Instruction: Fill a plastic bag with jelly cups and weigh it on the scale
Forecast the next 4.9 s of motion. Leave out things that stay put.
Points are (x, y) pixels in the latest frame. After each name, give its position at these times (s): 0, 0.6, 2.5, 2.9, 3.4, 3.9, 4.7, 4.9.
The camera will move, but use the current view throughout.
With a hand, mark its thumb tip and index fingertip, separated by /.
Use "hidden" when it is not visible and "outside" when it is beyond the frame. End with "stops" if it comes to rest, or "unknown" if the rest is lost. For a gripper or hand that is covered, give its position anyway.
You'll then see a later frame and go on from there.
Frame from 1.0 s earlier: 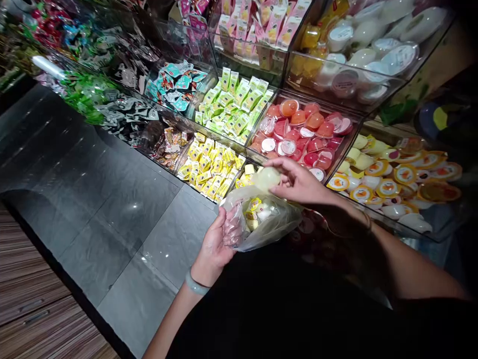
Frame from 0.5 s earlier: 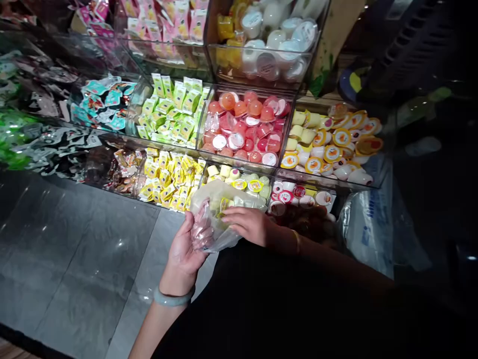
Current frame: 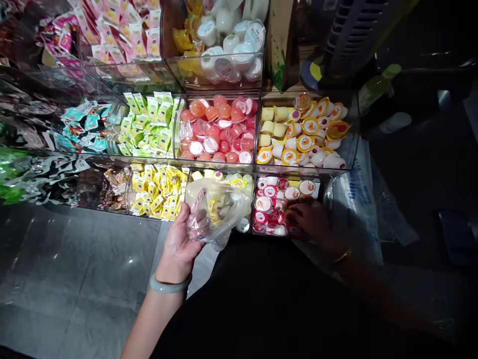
clear plastic bag: (218, 209) (215, 210) (209, 217) (208, 215) stops
left hand: (186, 203)/(205, 192) (182, 203)/(201, 191) (175, 212)/(192, 199) (171, 212)/(187, 197) (166, 208)/(181, 195) stops

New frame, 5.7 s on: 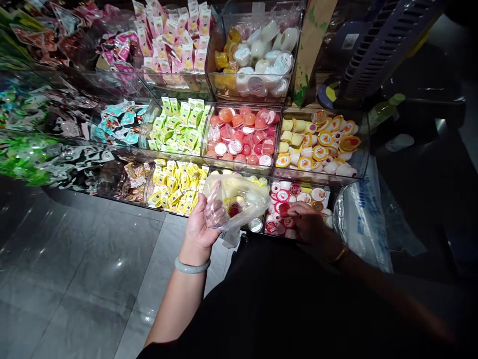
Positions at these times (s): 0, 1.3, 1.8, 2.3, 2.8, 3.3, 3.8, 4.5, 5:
red jelly cup: hidden hidden hidden (288, 214) (243, 209) (248, 205) (251, 204) hidden hidden
red jelly cup: hidden hidden hidden hidden (295, 190) (295, 190) (296, 189) (239, 200) hidden
left hand: (203, 195)/(219, 185) (208, 192)/(226, 182) (208, 195)/(227, 186) (209, 195)/(227, 186) (208, 196)/(225, 186) (200, 195)/(216, 184) (204, 195)/(221, 185) (207, 196)/(223, 187) (192, 204)/(207, 194)
right hand: (290, 212)/(288, 218) (315, 226)/(311, 227) unknown

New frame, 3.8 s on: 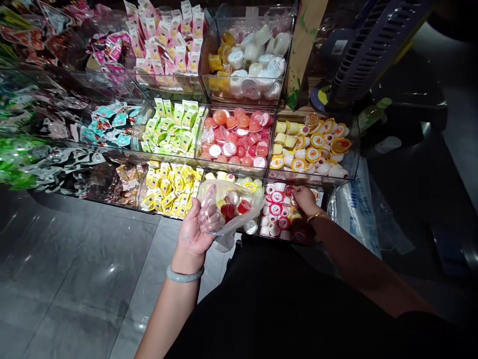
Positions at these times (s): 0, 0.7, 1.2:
red jelly cup: (290, 190) (233, 202) hidden
left hand: (197, 198)/(214, 188) (200, 199)/(216, 189) (185, 207)/(200, 197)
right hand: (292, 190)/(292, 192) (245, 203)/(243, 205) (252, 195)/(253, 196)

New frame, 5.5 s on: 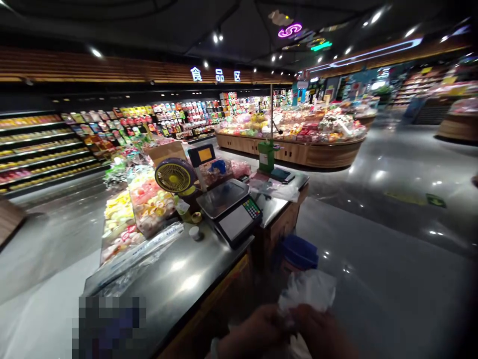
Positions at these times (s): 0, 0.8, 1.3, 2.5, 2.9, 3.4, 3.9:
clear plastic bag: (306, 304) (232, 178) (227, 193) stops
left hand: (299, 333)/(294, 333) (225, 159)/(223, 165) (225, 184)/(220, 183) (246, 208)/(246, 208) (249, 209)/(249, 209) (251, 208)/(252, 209) (256, 202)/(257, 202)

